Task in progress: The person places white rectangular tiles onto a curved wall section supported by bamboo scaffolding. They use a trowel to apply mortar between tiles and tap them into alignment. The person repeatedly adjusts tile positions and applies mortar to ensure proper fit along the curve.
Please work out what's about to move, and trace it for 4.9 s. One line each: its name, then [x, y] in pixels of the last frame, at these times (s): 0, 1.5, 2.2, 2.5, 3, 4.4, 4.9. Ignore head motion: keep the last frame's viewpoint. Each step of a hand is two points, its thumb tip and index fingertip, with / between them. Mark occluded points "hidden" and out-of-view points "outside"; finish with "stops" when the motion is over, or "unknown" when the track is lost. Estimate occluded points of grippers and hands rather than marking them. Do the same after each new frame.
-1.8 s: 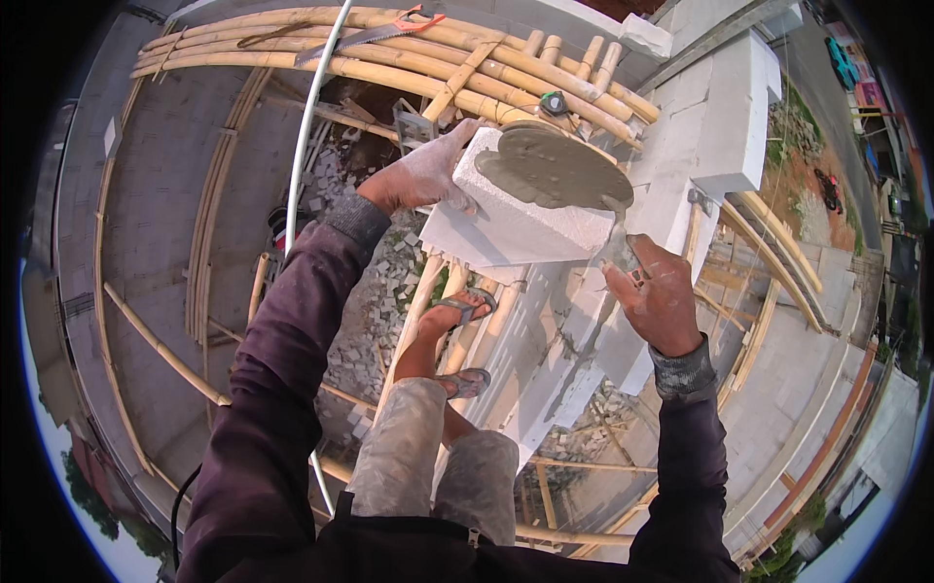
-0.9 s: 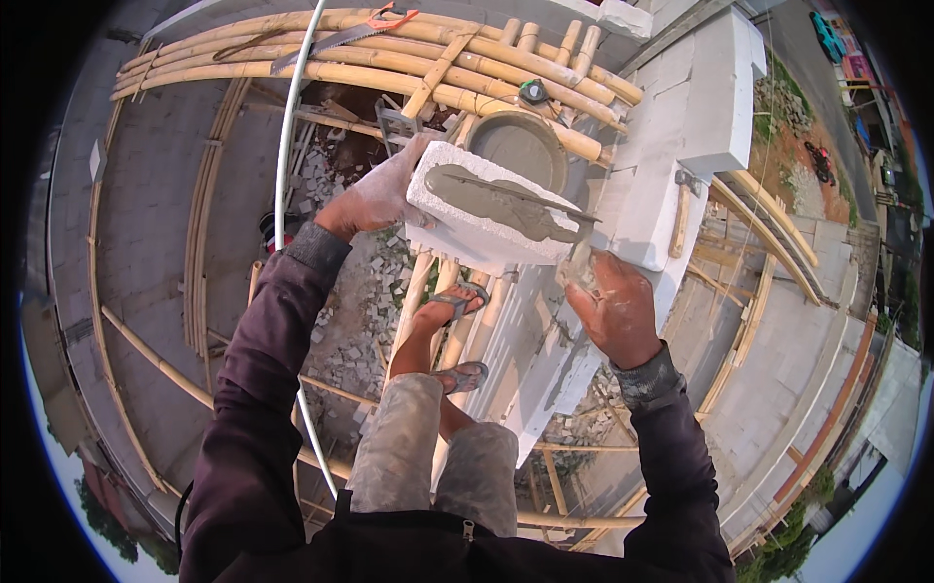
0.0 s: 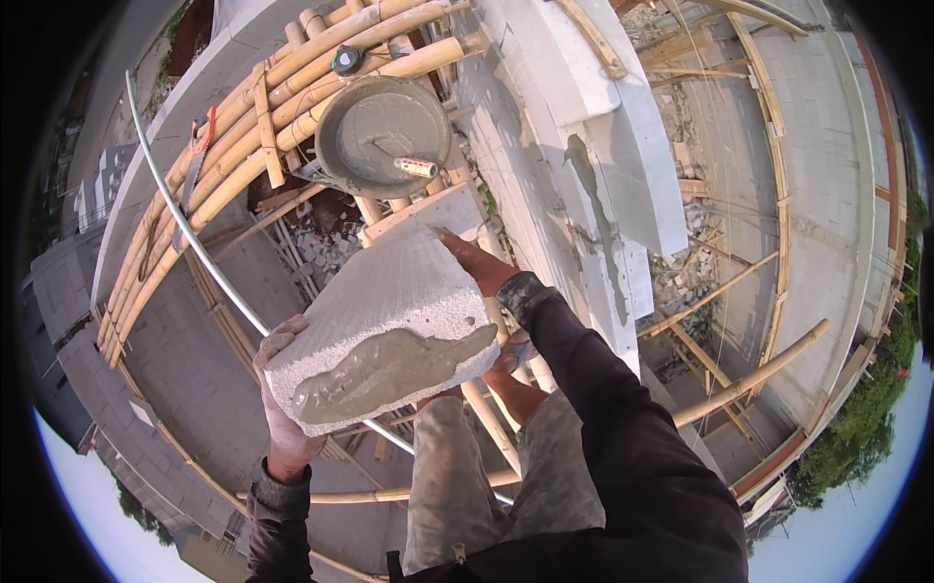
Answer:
white rectangular concrete block: [387, 328] [623, 252] [616, 228] [619, 228] [616, 200] [619, 287] [609, 276]
left hand: [330, 384]/[283, 322] [592, 220]/[597, 222] [587, 202]/[593, 208] [587, 202]/[592, 207] [578, 175]/[587, 186] [612, 261]/[663, 255] [599, 229]/[649, 228]
right hand: [434, 292]/[423, 230] [640, 321]/[670, 298] [631, 300]/[664, 278] [634, 325]/[669, 299] [634, 297]/[667, 279] [597, 347]/[620, 338] [611, 320]/[626, 316]

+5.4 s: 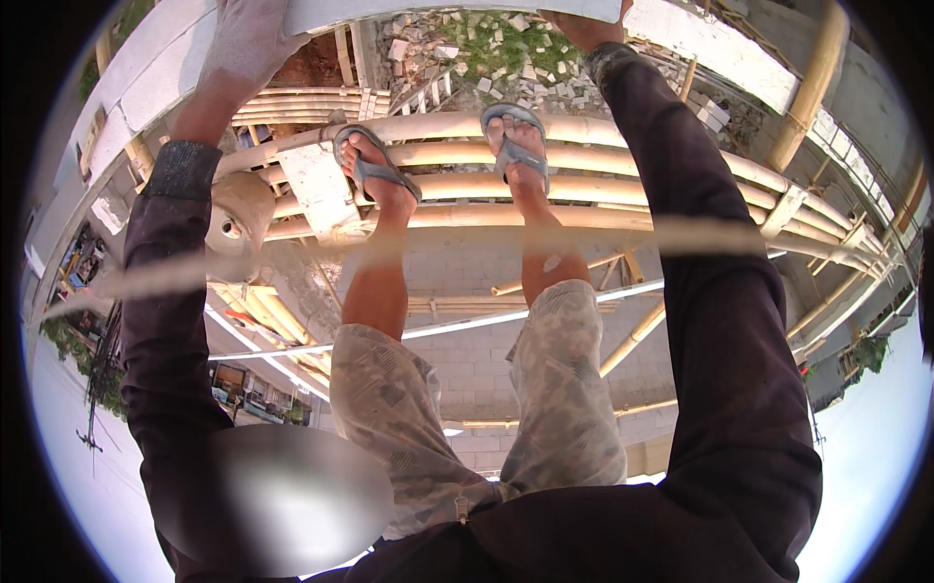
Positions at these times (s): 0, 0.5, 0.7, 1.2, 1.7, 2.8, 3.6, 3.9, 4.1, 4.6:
white rectangular concrete block: [423, 7] outside outside [180, 62] [260, 42] [235, 19] outside outside outside outside
wooden-handled hatchet hammer: [92, 141] [92, 141] [92, 141] hidden hidden [125, 87] [631, 108] [606, 95] [614, 85] [636, 52]
left hand: [301, 24]/outside [307, 12]/outside [319, 20]/outside outside outside outside [328, 26]/outside [318, 23]/outside [312, 23]/outside [313, 30]/outside
right hand: [549, 5]/outside [559, 19]/outside [606, 37]/[616, 14] [126, 74]/[119, 62] [130, 86]/[132, 75] [247, 41]/[235, 11] [605, 104]/[608, 86] [598, 78]/[607, 72] [557, 61]/[562, 61] [588, 94]/[593, 92]

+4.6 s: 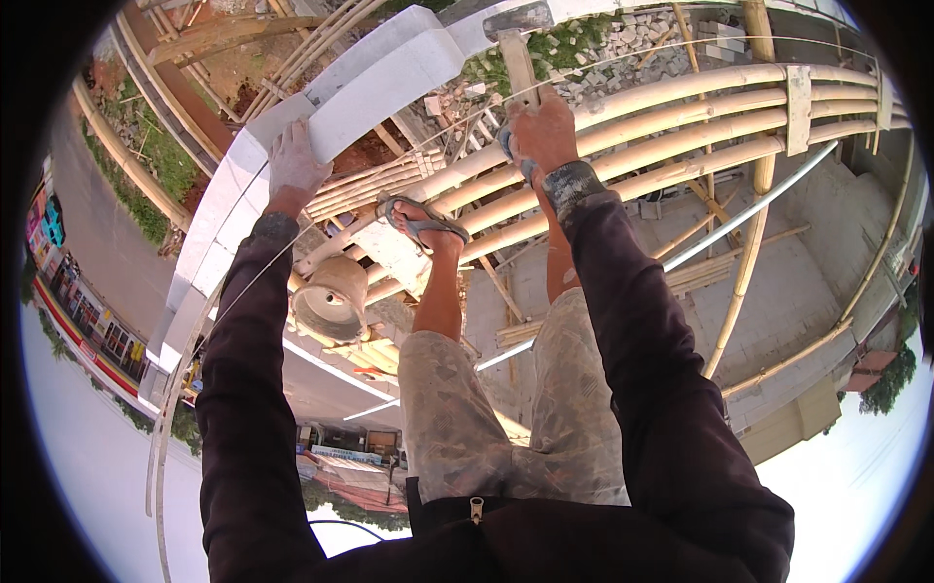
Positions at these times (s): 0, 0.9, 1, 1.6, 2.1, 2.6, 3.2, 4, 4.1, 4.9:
white rectangular concrete block: [382, 90] [388, 105] [385, 106] [343, 131] [326, 141] [310, 151] [348, 122] [403, 87] [402, 87] [392, 104]
wooden-handled hatchet hammer: [518, 58] [453, 101] [442, 105] [435, 103] [363, 170] [316, 161] [279, 178] [717, 30] [686, 25] [516, 70]
left hand: [324, 159]/[303, 115] [336, 144]/[328, 115] [338, 144]/[329, 115] [263, 169]/[227, 180] unknown
right hand: [512, 109]/[522, 102] [477, 151]/[481, 133] [477, 152]/[480, 137] [476, 148]/[478, 130] [373, 201]/[363, 187] [370, 170]/[365, 156] [336, 196]/[335, 186] [659, 28]/[655, 34] [622, 34]/[619, 38] [508, 108]/[511, 120]

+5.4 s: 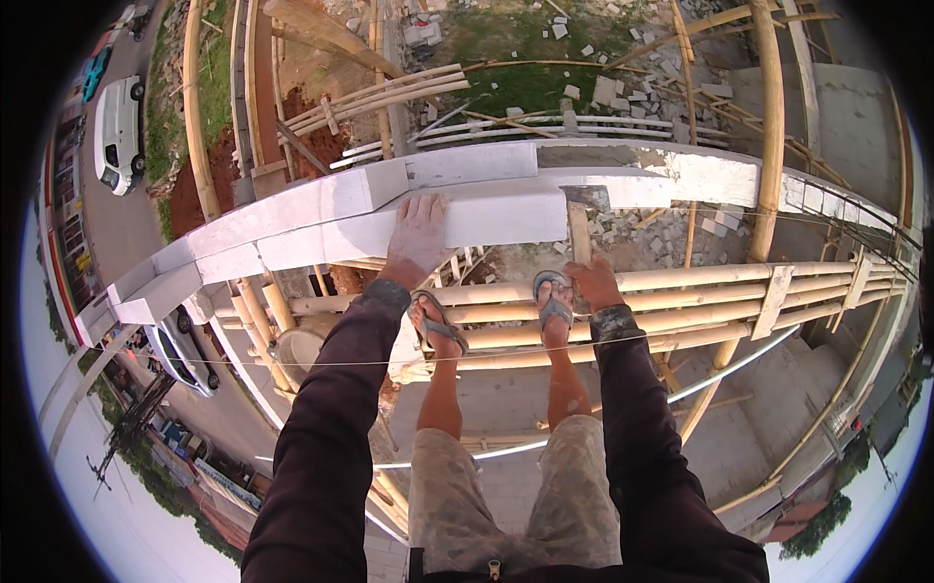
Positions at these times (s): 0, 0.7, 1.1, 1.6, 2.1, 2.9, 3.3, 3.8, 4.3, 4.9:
white rectangular concrete block: [474, 219] [481, 210] [438, 219] stops
wooden-handled hatchet hammer: [579, 223] [601, 274] [470, 137] [408, 132] [433, 154] [428, 189] [426, 174] [403, 206] [501, 162] [587, 275]
left hand: [449, 245]/[444, 197] [459, 241]/[451, 193] [341, 177]/[327, 166] [342, 174]/[329, 175] [344, 175]/[333, 172] [345, 175]/[334, 175] [350, 174]/[339, 172] [346, 173]/[337, 171] [339, 174]/[333, 171] [383, 197]/[357, 167]
right hand: [571, 271]/[573, 271] [559, 305]/[575, 295] [486, 174]/[493, 162] [432, 141]/[427, 135] [434, 195]/[442, 191] [409, 190]/[409, 190] [424, 188]/[418, 181] [417, 269]/[420, 237] [467, 174]/[464, 174] [555, 303]/[549, 300]

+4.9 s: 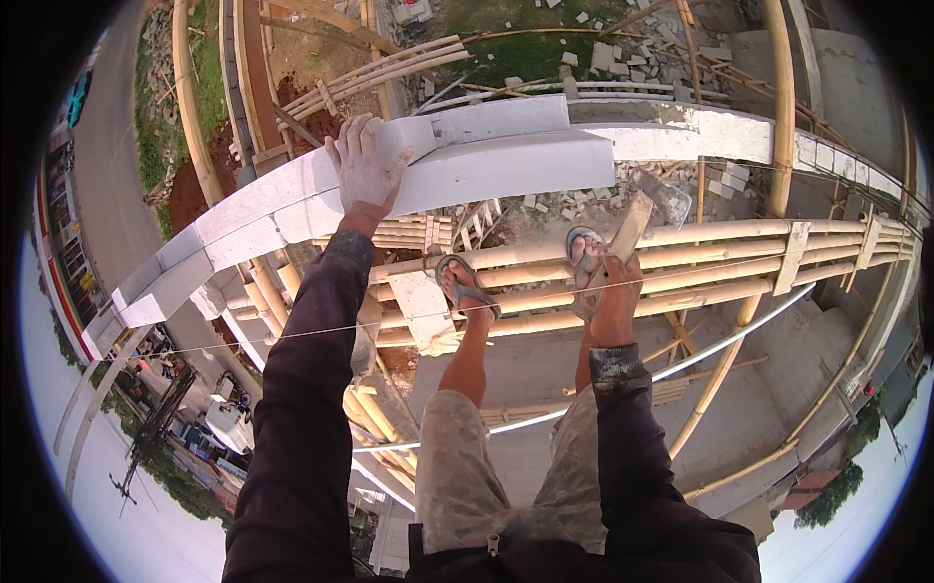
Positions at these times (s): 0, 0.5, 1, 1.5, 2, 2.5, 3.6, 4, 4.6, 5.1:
white rectangular concrete block: [489, 172] [501, 157] [501, 162] [499, 166] [479, 166] [479, 166] [479, 166] [479, 166] [496, 146] [500, 154]
wooden-handled hatchet hammer: [636, 222] [609, 167] [612, 164] [643, 241] [693, 382] [694, 385] [681, 370] [624, 304] [573, 221] [561, 237]
left hand: [414, 152]/[383, 124] [505, 191]/[492, 137] [500, 195]/[488, 140] [499, 219]/[475, 159] [404, 435]/[385, 425] [417, 453]/[416, 459] [414, 455]/[411, 453] [425, 339]/[404, 291] [452, 190]/[428, 136] [451, 194]/[427, 147]
right hand: [606, 252]/[598, 249] [603, 183]/[603, 188] [582, 193]/[584, 190] [626, 263]/[627, 269] [676, 410]/[679, 414] [680, 414]/[679, 420] [670, 405]/[672, 399] [603, 325]/[600, 327] [552, 204]/[548, 203] [539, 211]/[537, 214]

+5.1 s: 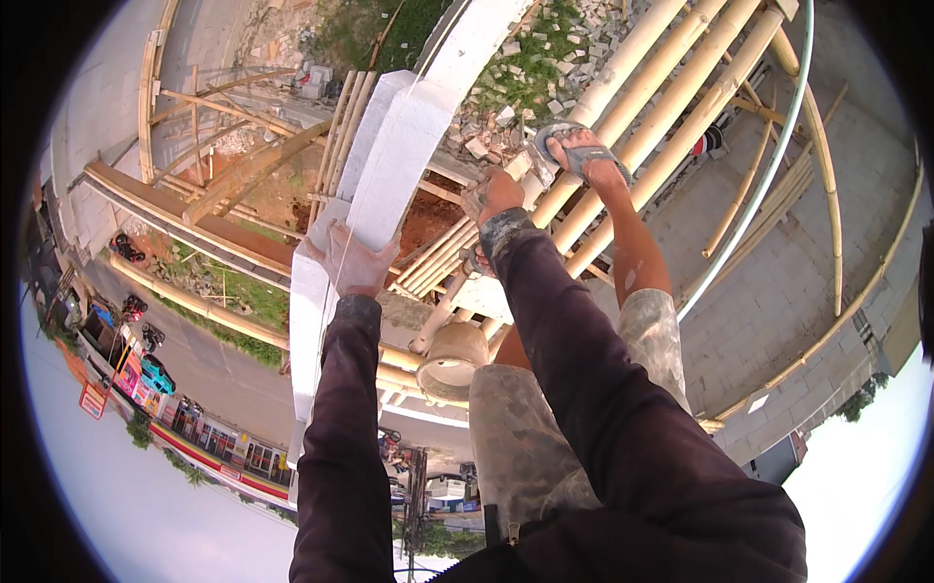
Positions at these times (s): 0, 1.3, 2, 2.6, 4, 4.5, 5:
white rectangular concrete block: [397, 168] [414, 164] [418, 163] [416, 168] stops
wooden-handled hatchet hammer: [518, 168] [479, 84] [504, 77] [539, 58] [478, 136] [456, 150] [466, 156]
left hand: [394, 236]/[344, 227] [422, 213]/[367, 202] stops
right hand: [477, 167]/[476, 173] [499, 113]/[510, 110] [522, 105]/[536, 104] [532, 106]/[531, 110] [529, 154]/[519, 131] [518, 163]/[507, 147] [517, 164]/[509, 145]

